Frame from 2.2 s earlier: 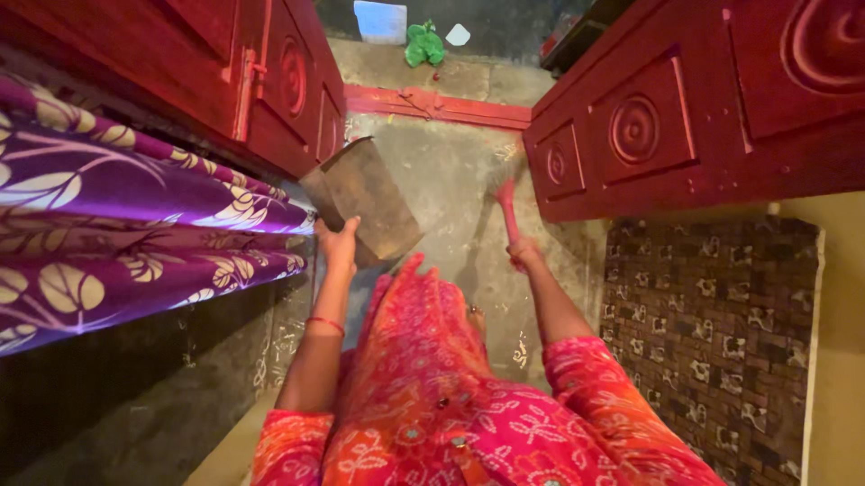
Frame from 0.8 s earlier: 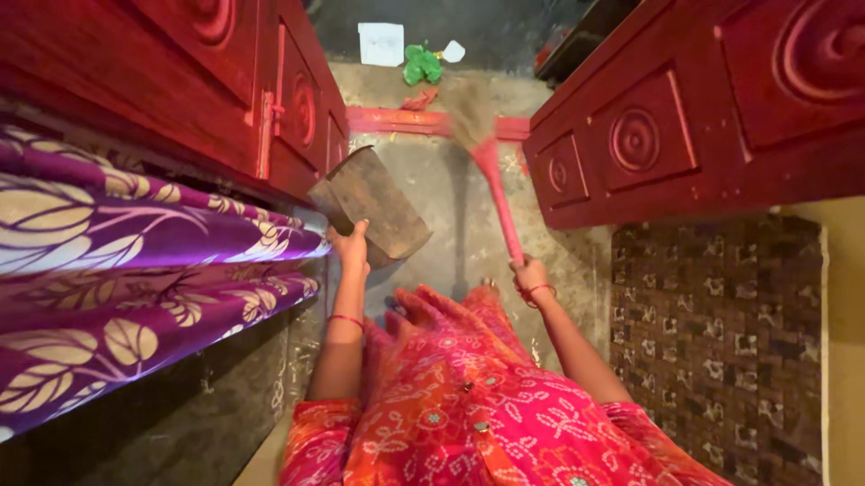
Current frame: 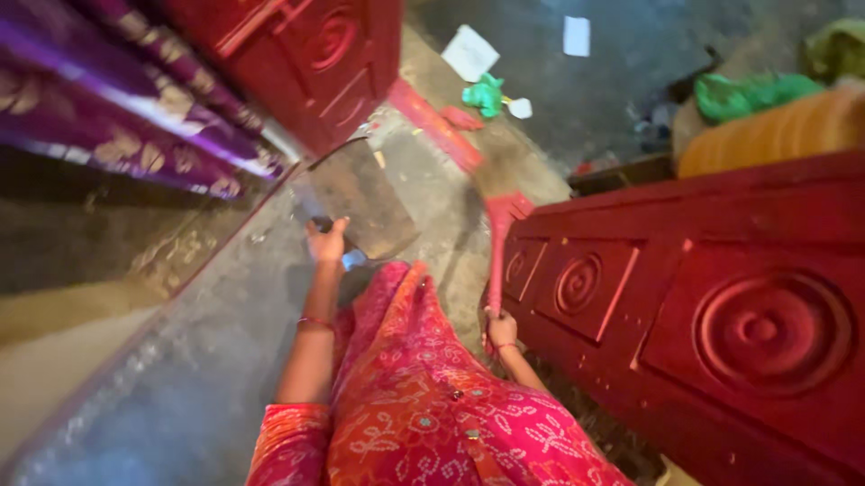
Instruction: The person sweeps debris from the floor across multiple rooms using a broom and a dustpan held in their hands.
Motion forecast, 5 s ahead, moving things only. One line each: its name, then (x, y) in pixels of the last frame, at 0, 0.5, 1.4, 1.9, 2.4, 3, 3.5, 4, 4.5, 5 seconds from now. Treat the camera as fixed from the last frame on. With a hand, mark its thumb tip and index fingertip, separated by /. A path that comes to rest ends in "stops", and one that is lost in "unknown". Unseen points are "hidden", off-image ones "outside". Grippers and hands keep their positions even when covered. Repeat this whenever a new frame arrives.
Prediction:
pink-handled grass broom: (500, 220) (465, 168) (354, 290) (359, 224) (468, 193) (477, 223) (416, 212) (384, 190) (427, 153) (450, 184)
brown metal dustpan: (359, 200) (320, 252) (269, 317) (279, 303) (319, 257) (329, 244) (322, 246) (316, 237) (344, 204) (321, 185)
left hand: (346, 217)/(308, 217) (312, 274)/(288, 276) (266, 343)/(242, 352) (282, 332)/(262, 341) (316, 280)/(296, 289) (320, 269)/(299, 272) (315, 267)/(292, 272) (319, 262)/(294, 271) (344, 216)/(310, 225) (313, 202)/(278, 197)
right hand: (486, 302)/(484, 311) (504, 234)/(503, 238) (454, 334)/(456, 325) (409, 249)/(415, 261) (497, 284)/(512, 281) (505, 286)/(517, 293) (475, 283)/(486, 285) (439, 220)/(449, 227) (459, 222)/(465, 233) (480, 258)/(487, 262)

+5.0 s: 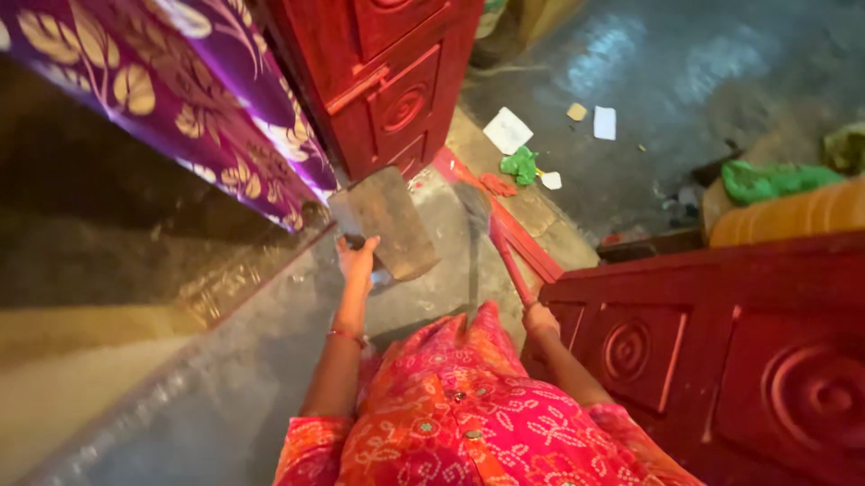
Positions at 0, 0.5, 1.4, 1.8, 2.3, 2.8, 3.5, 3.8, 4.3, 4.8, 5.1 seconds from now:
pink-handled grass broom: (497, 235) (499, 267) (444, 218) (474, 225) (455, 203) (481, 219) (444, 201) (469, 212) (475, 208) (472, 183) (481, 168)
brown metal dustpan: (385, 224) (368, 225) (374, 234) (386, 220) (405, 208) (452, 184) (438, 127) (437, 119) (448, 109) (438, 108) (435, 115)
left hand: (377, 238)/(345, 232) (358, 235)/(329, 224) (371, 249)/(341, 240) (385, 232)/(349, 224) (407, 219)/(371, 210) (446, 197)/(426, 178) (434, 139)/(411, 115) (432, 132)/(406, 108) (440, 117)/(417, 98) (433, 116)/(410, 95) (429, 124)/(399, 101)
right hand: (522, 306)/(528, 311) (481, 326)/(475, 339) (434, 300)/(439, 311) (484, 303)/(494, 307) (483, 264)/(487, 271) (482, 296)/(485, 304) (461, 271)/(467, 282) (494, 275)/(498, 284) (508, 276)/(512, 286) (489, 241)/(491, 252) (476, 234)/(480, 243)

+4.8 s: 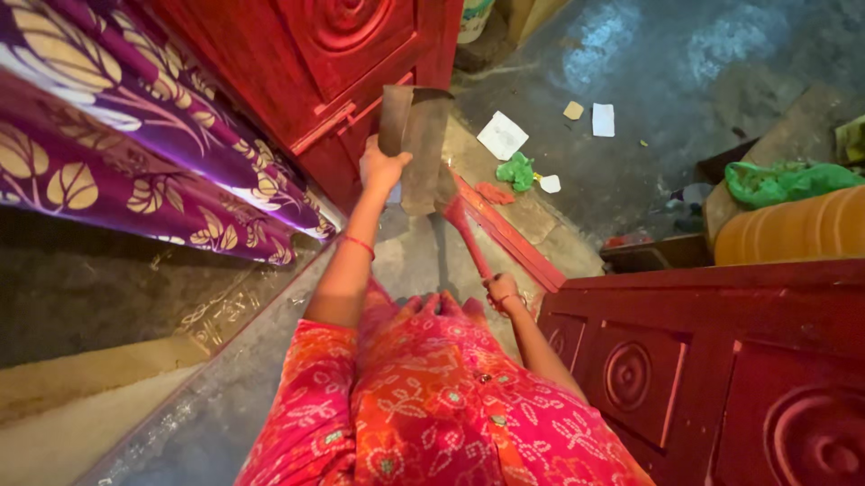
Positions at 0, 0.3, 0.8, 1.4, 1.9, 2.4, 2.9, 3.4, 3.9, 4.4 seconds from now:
pink-handled grass broom: (457, 215) (466, 198) (450, 194) (441, 271) (370, 324) (449, 252) (472, 295) (451, 271) (394, 403) (486, 268)
brown metal dustpan: (414, 146) (412, 152) (392, 160) (385, 180) (394, 193) (381, 188) (376, 196) (355, 265) (351, 288) (341, 270)
left hand: (408, 156)/(384, 135) (406, 163)/(374, 141) (384, 172)/(358, 144) (378, 190)/(367, 159) (379, 199)/(373, 169) (370, 197)/(354, 167) (367, 211)/(343, 190) (355, 284)/(326, 272) (346, 308)/(311, 297) (336, 288)/(308, 275)
right hand: (478, 274)/(481, 285) (465, 266)/(470, 275) (435, 281)/(449, 287) (393, 368)/(403, 382) (343, 371)/(337, 377) (393, 343)/(390, 350) (454, 339)/(452, 347) (485, 382)/(496, 386) (474, 415)/(484, 397) (515, 340)/(529, 345)

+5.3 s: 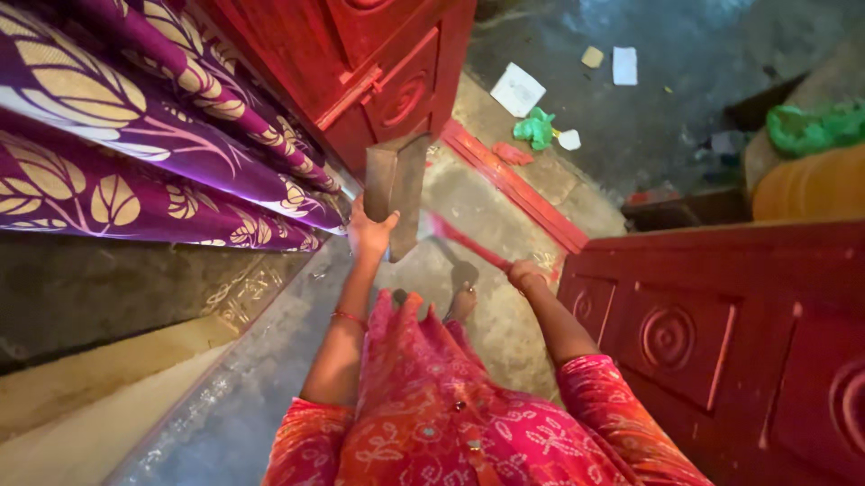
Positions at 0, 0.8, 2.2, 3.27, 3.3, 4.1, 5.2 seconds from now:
pink-handled grass broom: (443, 229) (495, 215) (494, 228) (476, 216) (482, 220) (470, 175) (465, 208)
brown metal dustpan: (397, 193) (431, 182) (413, 129) (402, 138) (401, 137) (405, 138) (428, 123)
left hand: (398, 213)/(363, 191) (432, 203)/(403, 187) (414, 143)/(393, 114) (402, 152)/(380, 128) (402, 152)/(380, 128) (405, 151)/(381, 128) (425, 143)/(397, 118)
right hand: (501, 265)/(511, 269) (518, 283)/(523, 304) (455, 278)/(441, 291) (471, 283)/(471, 289) (478, 287)/(476, 293) (432, 244)/(424, 257) (443, 251)/(438, 266)

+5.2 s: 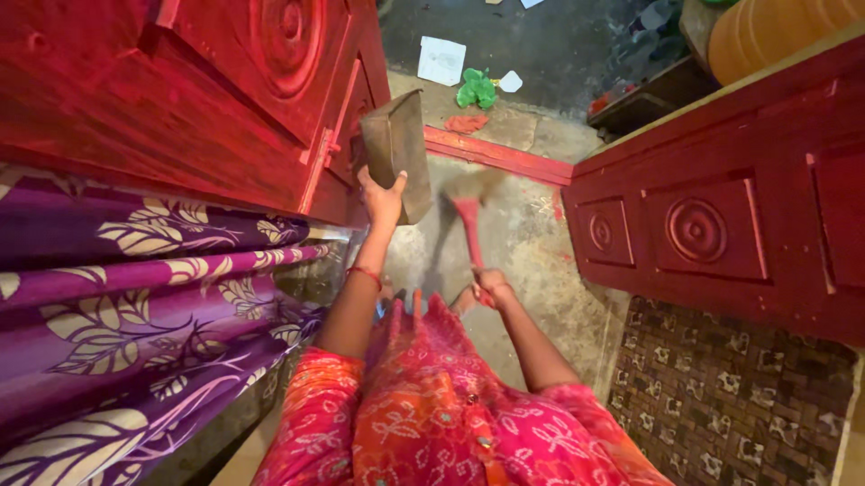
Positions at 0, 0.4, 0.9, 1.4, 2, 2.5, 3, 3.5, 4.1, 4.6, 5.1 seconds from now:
pink-handled grass broom: (468, 212) (443, 187) (515, 206) (468, 169) (528, 203) (499, 197) (524, 198) (474, 179) (475, 209) (527, 213) (448, 197)
brown metal dustpan: (397, 155) (386, 165) (395, 170) (399, 175) (403, 177) (416, 179) (405, 162) (407, 160) (425, 209) (428, 278) (427, 276)
left hand: (404, 175)/(367, 165) (393, 184)/(358, 175) (398, 185)/(360, 178) (404, 190)/(368, 180) (409, 193)/(375, 183) (418, 192)/(388, 181) (405, 177)/(370, 166) (404, 169)/(372, 160) (426, 209)/(391, 230) (422, 290)/(408, 306) (437, 288)/(410, 300)
right hand: (468, 260)/(471, 277) (466, 283)/(472, 286) (533, 319)/(547, 319) (467, 268)/(475, 275) (535, 311)/(544, 318) (495, 280)/(502, 285) (500, 276)/(498, 288) (476, 259)/(477, 275) (549, 261)/(556, 259) (576, 251)/(588, 254) (506, 237)/(516, 240)

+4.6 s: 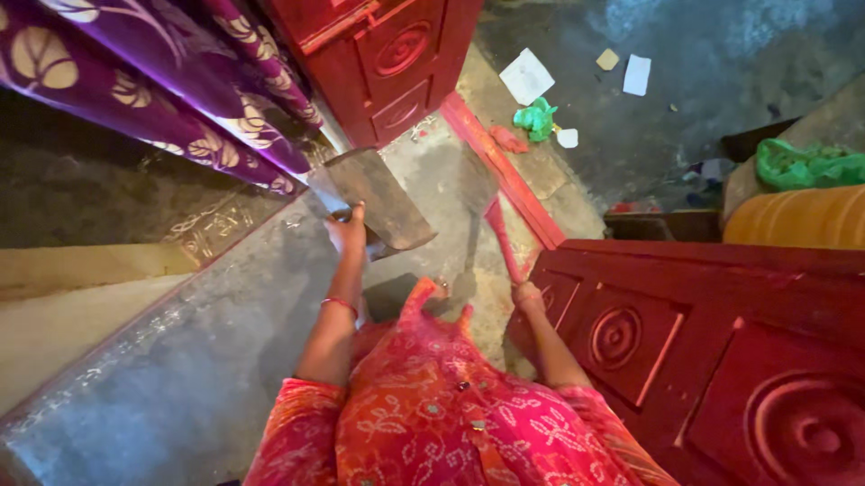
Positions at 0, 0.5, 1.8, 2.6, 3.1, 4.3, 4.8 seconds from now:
pink-handled grass broom: (495, 219) (443, 158) (446, 151) (480, 237) (437, 180) (426, 176) (458, 182)
brown metal dustpan: (373, 201) (374, 201) (375, 196) (379, 190) (341, 203) (353, 208) (360, 213)
left hand: (360, 204)/(339, 212) (375, 216)/(346, 212) (373, 215)/(347, 206) (378, 208)/(343, 195) (340, 225)/(312, 215) (357, 225)/(328, 221) (366, 229)/(331, 227)
right hand: (509, 277)/(517, 289) (463, 226)/(470, 236) (443, 236)/(443, 246) (467, 272)/(459, 278) (427, 222)/(422, 235) (443, 250)/(453, 257) (458, 273)/(468, 277)

